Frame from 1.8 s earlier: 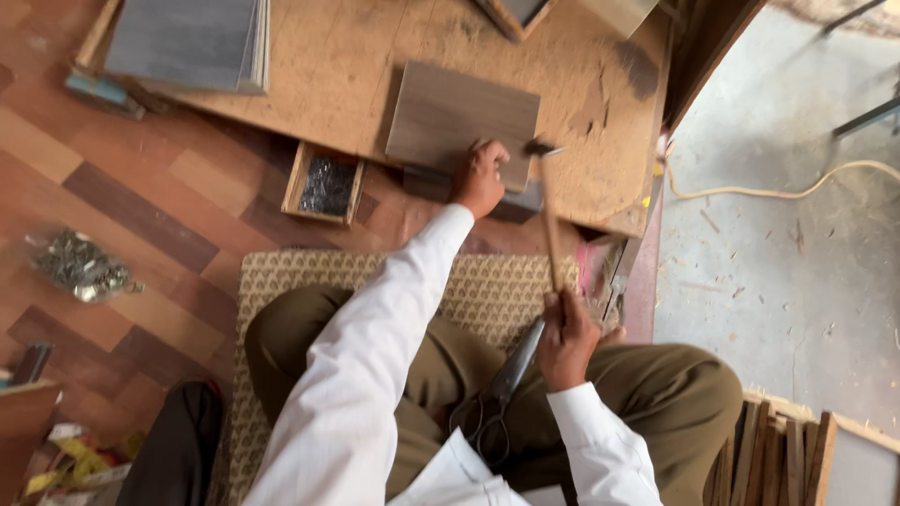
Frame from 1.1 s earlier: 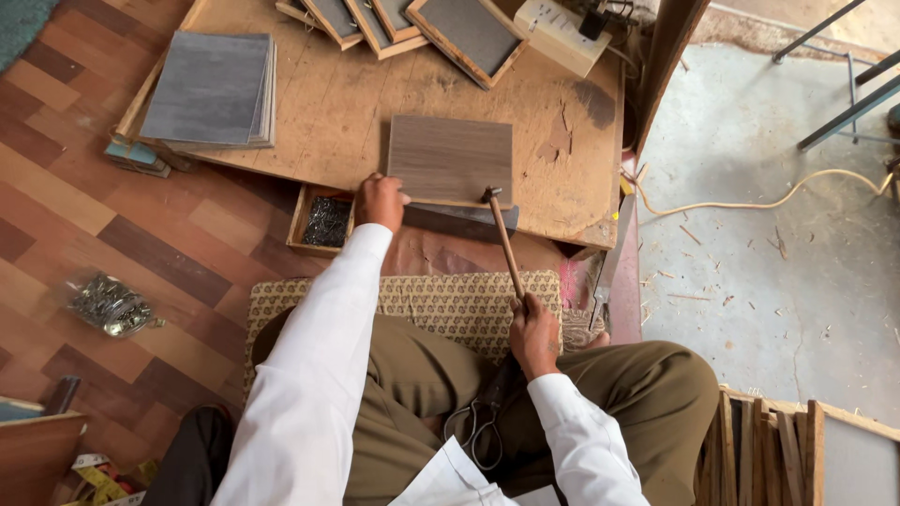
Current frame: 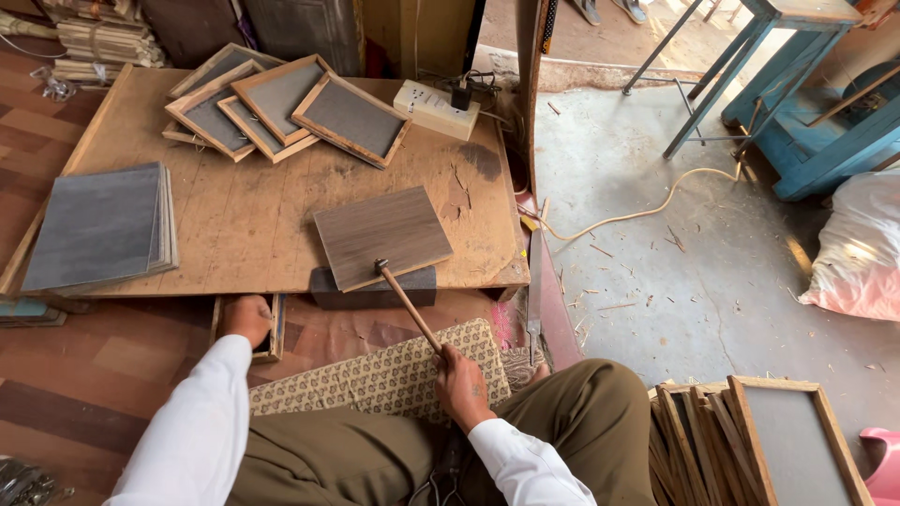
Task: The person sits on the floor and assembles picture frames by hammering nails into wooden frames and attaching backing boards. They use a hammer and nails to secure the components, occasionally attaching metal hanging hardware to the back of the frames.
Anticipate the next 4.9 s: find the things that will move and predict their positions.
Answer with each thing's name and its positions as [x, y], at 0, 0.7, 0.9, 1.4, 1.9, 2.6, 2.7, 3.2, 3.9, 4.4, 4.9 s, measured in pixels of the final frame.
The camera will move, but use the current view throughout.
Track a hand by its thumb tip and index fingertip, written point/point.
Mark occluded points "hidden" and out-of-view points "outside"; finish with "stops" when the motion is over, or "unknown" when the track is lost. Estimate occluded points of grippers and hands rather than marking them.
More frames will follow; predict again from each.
wooden-handled hammer: [411, 309] [411, 308] [410, 304] [416, 305] [417, 307] [411, 305] [408, 306] [421, 283] [444, 276] [412, 311] [430, 289]
left hand: [269, 311]/[275, 300] [259, 324]/[264, 321] [258, 319]/[259, 321] [246, 303]/[244, 301] [359, 275]/[366, 276] [367, 280]/[371, 280] [367, 282]/[371, 280] [359, 278]/[363, 273] stops
right hand: [437, 356]/[440, 356] [438, 355]/[441, 351] [437, 355]/[440, 352] [445, 355]/[448, 352] [441, 355]/[447, 356] [442, 360]/[446, 348] [441, 361]/[445, 347] [449, 353]/[453, 334] [453, 347]/[455, 332] [448, 352]/[450, 339] [455, 349]/[457, 341]

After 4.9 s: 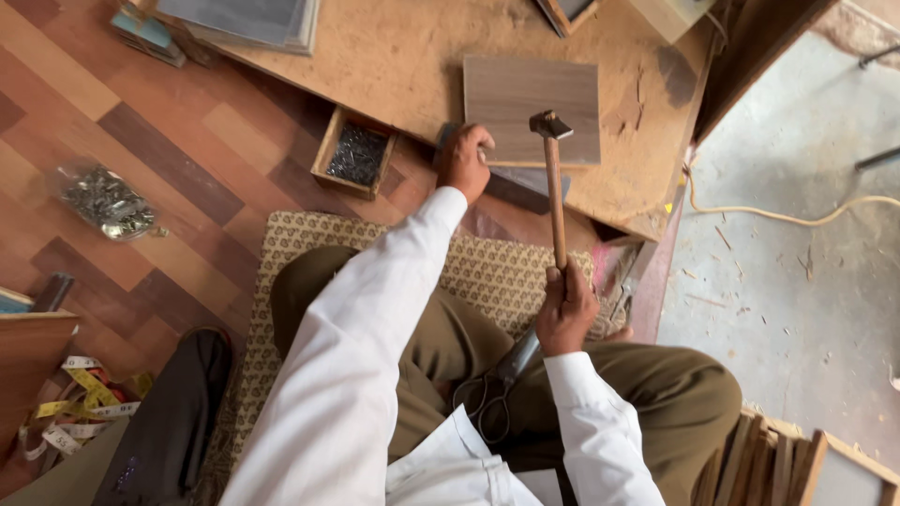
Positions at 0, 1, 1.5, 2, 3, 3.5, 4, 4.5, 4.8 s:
wooden-handled hammer: [555, 197] [578, 305] stops
frame with brown wood-grain backing: [532, 111] [553, 193] [505, 228] [515, 148] [508, 120] stops
left hand: [477, 150]/[487, 142] [542, 267]/[542, 267] [463, 146]/[451, 128] [433, 128]/[427, 120] [438, 135]/[436, 129] [433, 136]/[434, 130] [369, 144]/[370, 133] [365, 174]/[365, 168] [363, 161]/[359, 156]
right hand: [551, 269]/[555, 261] [563, 251]/[551, 247] [579, 262]/[568, 253] [600, 144]/[594, 142] [561, 174]/[570, 165] [557, 171]/[569, 165] [553, 174]/[565, 170] [554, 177]/[563, 175] [554, 178]/[562, 178]

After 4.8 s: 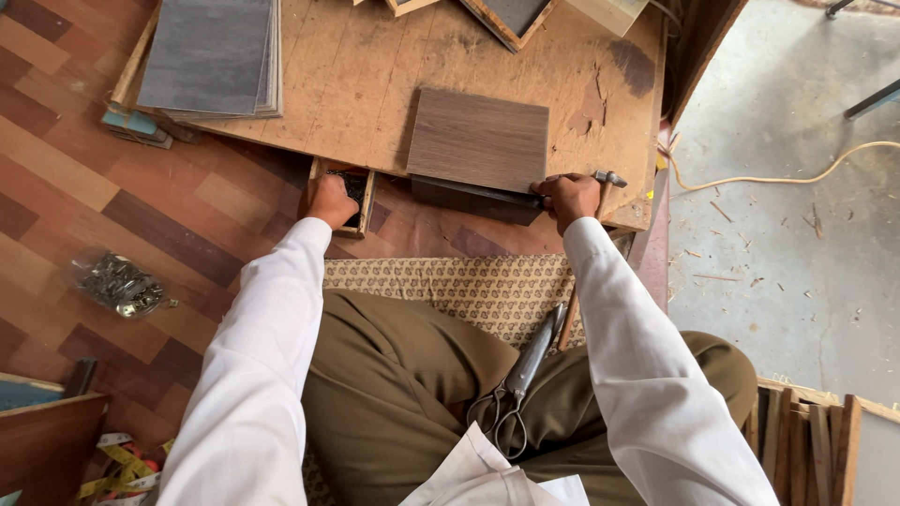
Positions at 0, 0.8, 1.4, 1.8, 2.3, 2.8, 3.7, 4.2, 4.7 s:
wooden-handled hammer: [574, 298] [574, 298] [574, 298] [574, 298] [603, 252] [601, 242] [573, 229] [575, 224] [575, 222]
left hand: [351, 200]/[347, 196] [355, 174]/[361, 170] [501, 168]/[507, 168] [518, 178]/[525, 179] [512, 177]/[515, 180] [516, 183]/[519, 183] [511, 174]/[520, 174] [507, 175]/[520, 159] [511, 175]/[521, 158]
right hand: [536, 184]/[544, 182] [536, 180]/[539, 181] [536, 183]/[540, 183] [544, 174]/[545, 174] [563, 285]/[569, 272] [573, 291]/[567, 291] [569, 306]/[583, 290] [576, 299]/[589, 281] [575, 302]/[583, 280]

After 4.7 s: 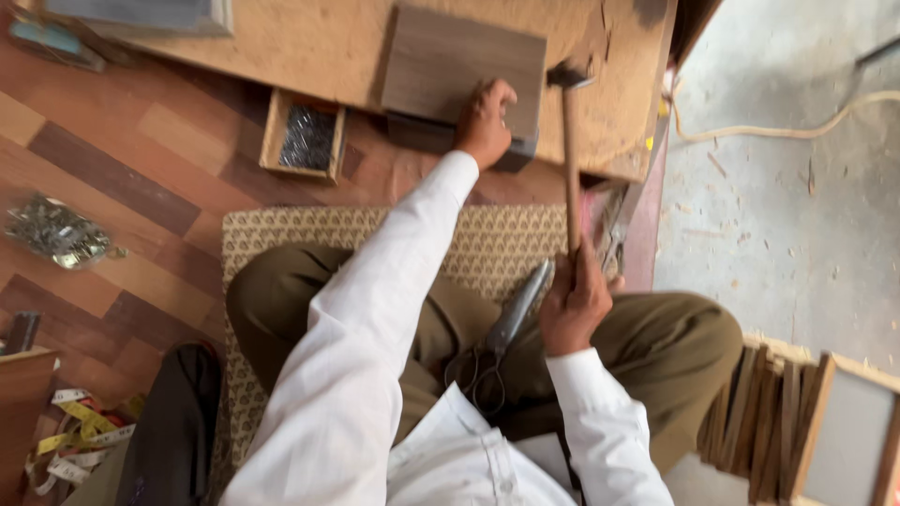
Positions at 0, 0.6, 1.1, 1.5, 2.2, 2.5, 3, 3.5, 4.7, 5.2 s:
wooden-handled hammer: [571, 166] [528, 183] [523, 172] [520, 170] [523, 172] [524, 172] [523, 176] [518, 185] [523, 180] [508, 166]
frame with brown wood-grain backing: [464, 74] [469, 69] [494, 72] stops
left hand: [499, 115]/[512, 95] [436, 116]/[408, 81] [392, 93]/[377, 83] [307, 144]/[308, 125] [314, 132]/[307, 128] [312, 108]/[304, 108] [377, 75]/[379, 59] [426, 108]/[432, 106] [431, 107]/[431, 104] [439, 109]/[440, 103]
right hand: [562, 256]/[572, 233] [532, 247]/[531, 235] [518, 234]/[524, 219] [511, 233]/[517, 217] [512, 235]/[518, 218] [512, 235]/[516, 220] [519, 237]/[523, 221] [520, 245]/[529, 232] [523, 248]/[534, 232] [517, 240]/[526, 226]

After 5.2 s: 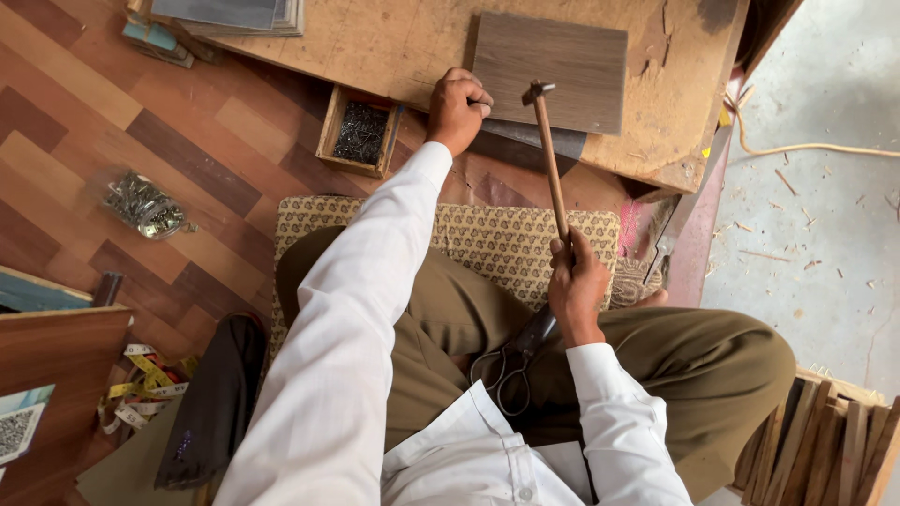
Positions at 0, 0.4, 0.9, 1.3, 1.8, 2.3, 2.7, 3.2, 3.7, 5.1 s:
wooden-handled hammer: [551, 166] [532, 147] [544, 114] [567, 97] [526, 154] [630, 121] [573, 150] [638, 146] [628, 146] [628, 149]
frame with brown wood-grain backing: [548, 73] [548, 71] [548, 70] [549, 70] [548, 68] [549, 68] [557, 82] [556, 81] [532, 46] [525, 74]
left hand: [488, 108]/[489, 102] [490, 104]/[492, 102] [474, 103]/[486, 85] [477, 100]/[487, 80] [476, 96]/[484, 80] [472, 96]/[480, 71] [492, 84]/[485, 74] [501, 93]/[490, 89] [490, 54]/[492, 45] [539, 195]/[539, 188]
right hand: [556, 243]/[567, 230] [548, 226]/[557, 210] [561, 217]/[571, 197] [576, 209]/[585, 189] [556, 221]/[566, 204] [611, 209]/[606, 203] [576, 213]/[566, 215] [619, 200]/[626, 200] [602, 195]/[590, 201] [610, 199]/[642, 183]

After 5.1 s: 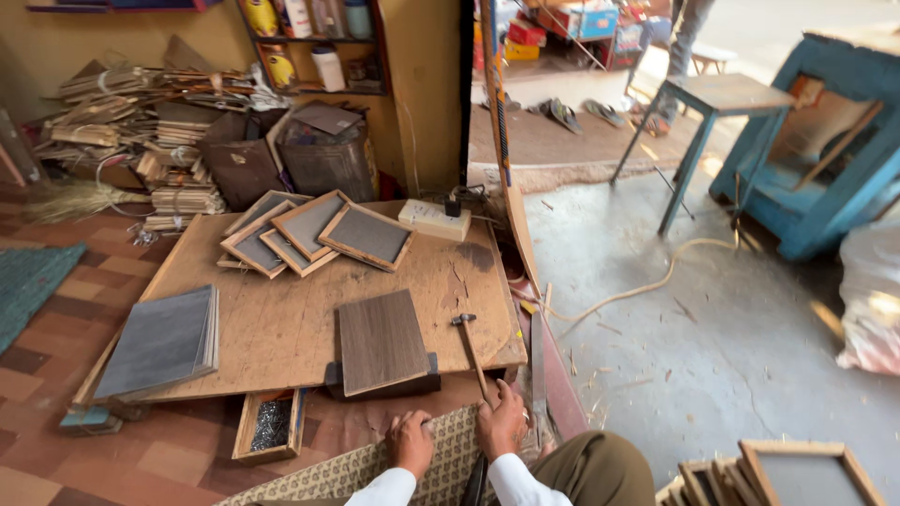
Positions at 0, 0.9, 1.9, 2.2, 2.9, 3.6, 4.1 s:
small metal frame hanger: hidden hidden outside outside [435, 430] [439, 427] [438, 434]
left hand: [431, 421]/[430, 415] outside outside [285, 442]/[285, 421] [432, 427]/[434, 430] [431, 424]/[433, 429] [432, 433]/[435, 439]
right hand: [484, 400]/[500, 378] [483, 391]/[484, 382] [477, 418]/[474, 409] [436, 423]/[437, 415] [443, 435]/[442, 432] [443, 426]/[443, 421] [444, 438]/[439, 426]

